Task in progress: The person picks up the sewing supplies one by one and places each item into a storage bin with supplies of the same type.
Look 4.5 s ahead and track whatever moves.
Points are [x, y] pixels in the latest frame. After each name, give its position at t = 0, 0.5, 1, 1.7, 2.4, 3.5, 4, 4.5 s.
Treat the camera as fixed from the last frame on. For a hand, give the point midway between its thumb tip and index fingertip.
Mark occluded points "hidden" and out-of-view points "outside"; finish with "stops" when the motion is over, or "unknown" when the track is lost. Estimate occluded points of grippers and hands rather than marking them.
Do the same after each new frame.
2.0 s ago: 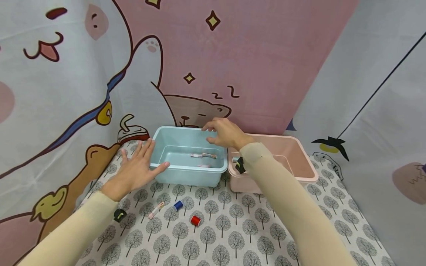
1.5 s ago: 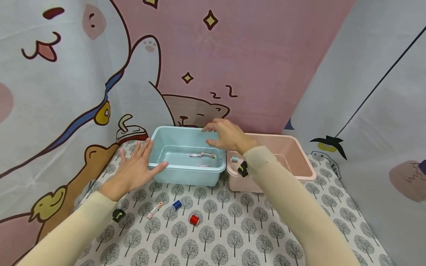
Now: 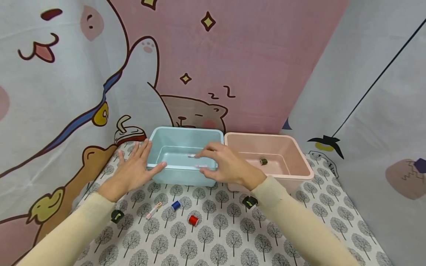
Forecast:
red thread spool: [193, 220] [193, 220] [193, 220] [193, 220] [193, 220] [195, 218] [198, 215] [203, 208]
right hand: [202, 166] [201, 180] [196, 194] [194, 216] [193, 226] [196, 223] [199, 219] [203, 212]

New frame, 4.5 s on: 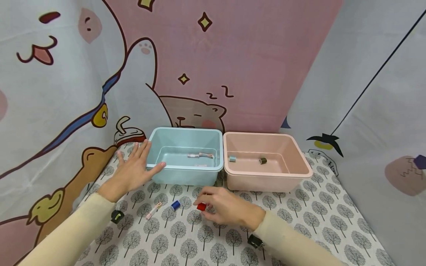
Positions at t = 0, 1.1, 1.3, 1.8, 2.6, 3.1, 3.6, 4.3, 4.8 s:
red thread spool: [202, 207] [210, 194] [212, 191] [216, 185] [223, 176] [229, 169] [235, 162] [241, 152] [245, 147]
right hand: [202, 211] [211, 196] [213, 194] [218, 189] [225, 178] [232, 172] [237, 165] [246, 154] [248, 149]

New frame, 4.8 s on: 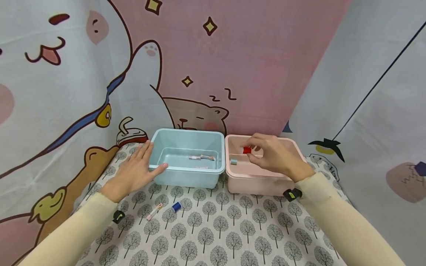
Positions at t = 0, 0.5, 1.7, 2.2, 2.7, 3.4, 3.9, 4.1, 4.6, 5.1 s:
red thread spool: [247, 150] [249, 145] [250, 140] [243, 164] stops
right hand: [250, 152] [253, 146] [254, 142] [253, 142] [256, 140] [253, 149] [242, 163] [236, 167] [223, 179] [207, 190]

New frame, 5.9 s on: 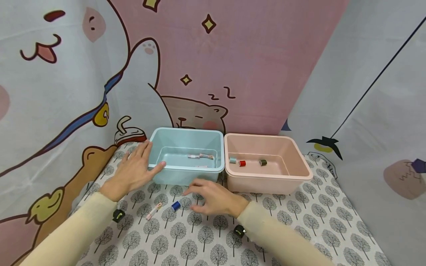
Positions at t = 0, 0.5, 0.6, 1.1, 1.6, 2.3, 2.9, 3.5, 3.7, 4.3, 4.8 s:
dark blue thread spool: [176, 205] [176, 205] [176, 205] [176, 205] [176, 205] [184, 201] [196, 192] [214, 175] [219, 170] [234, 156] [242, 148]
right hand: [190, 203] [183, 207] [182, 207] [177, 209] [178, 209] [185, 205] [197, 195] [216, 178] [221, 173] [236, 158] [245, 150]

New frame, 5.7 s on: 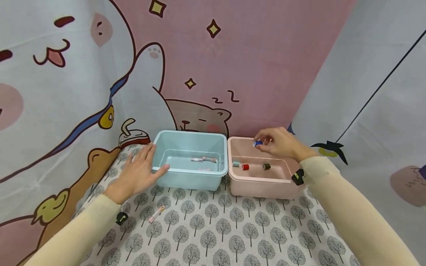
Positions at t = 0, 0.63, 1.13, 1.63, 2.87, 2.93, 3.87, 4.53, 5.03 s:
dark blue thread spool: [258, 143] [264, 142] [258, 167] stops
right hand: [260, 146] [266, 145] [264, 142] [262, 143] [243, 170] [241, 171] [216, 193] [195, 205] [181, 211]

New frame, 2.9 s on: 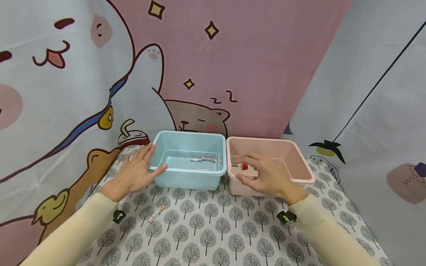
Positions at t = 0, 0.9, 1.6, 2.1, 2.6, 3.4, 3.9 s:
right hand: [240, 171] [215, 192] [194, 204] [181, 210] [168, 213] [161, 216] [163, 216]

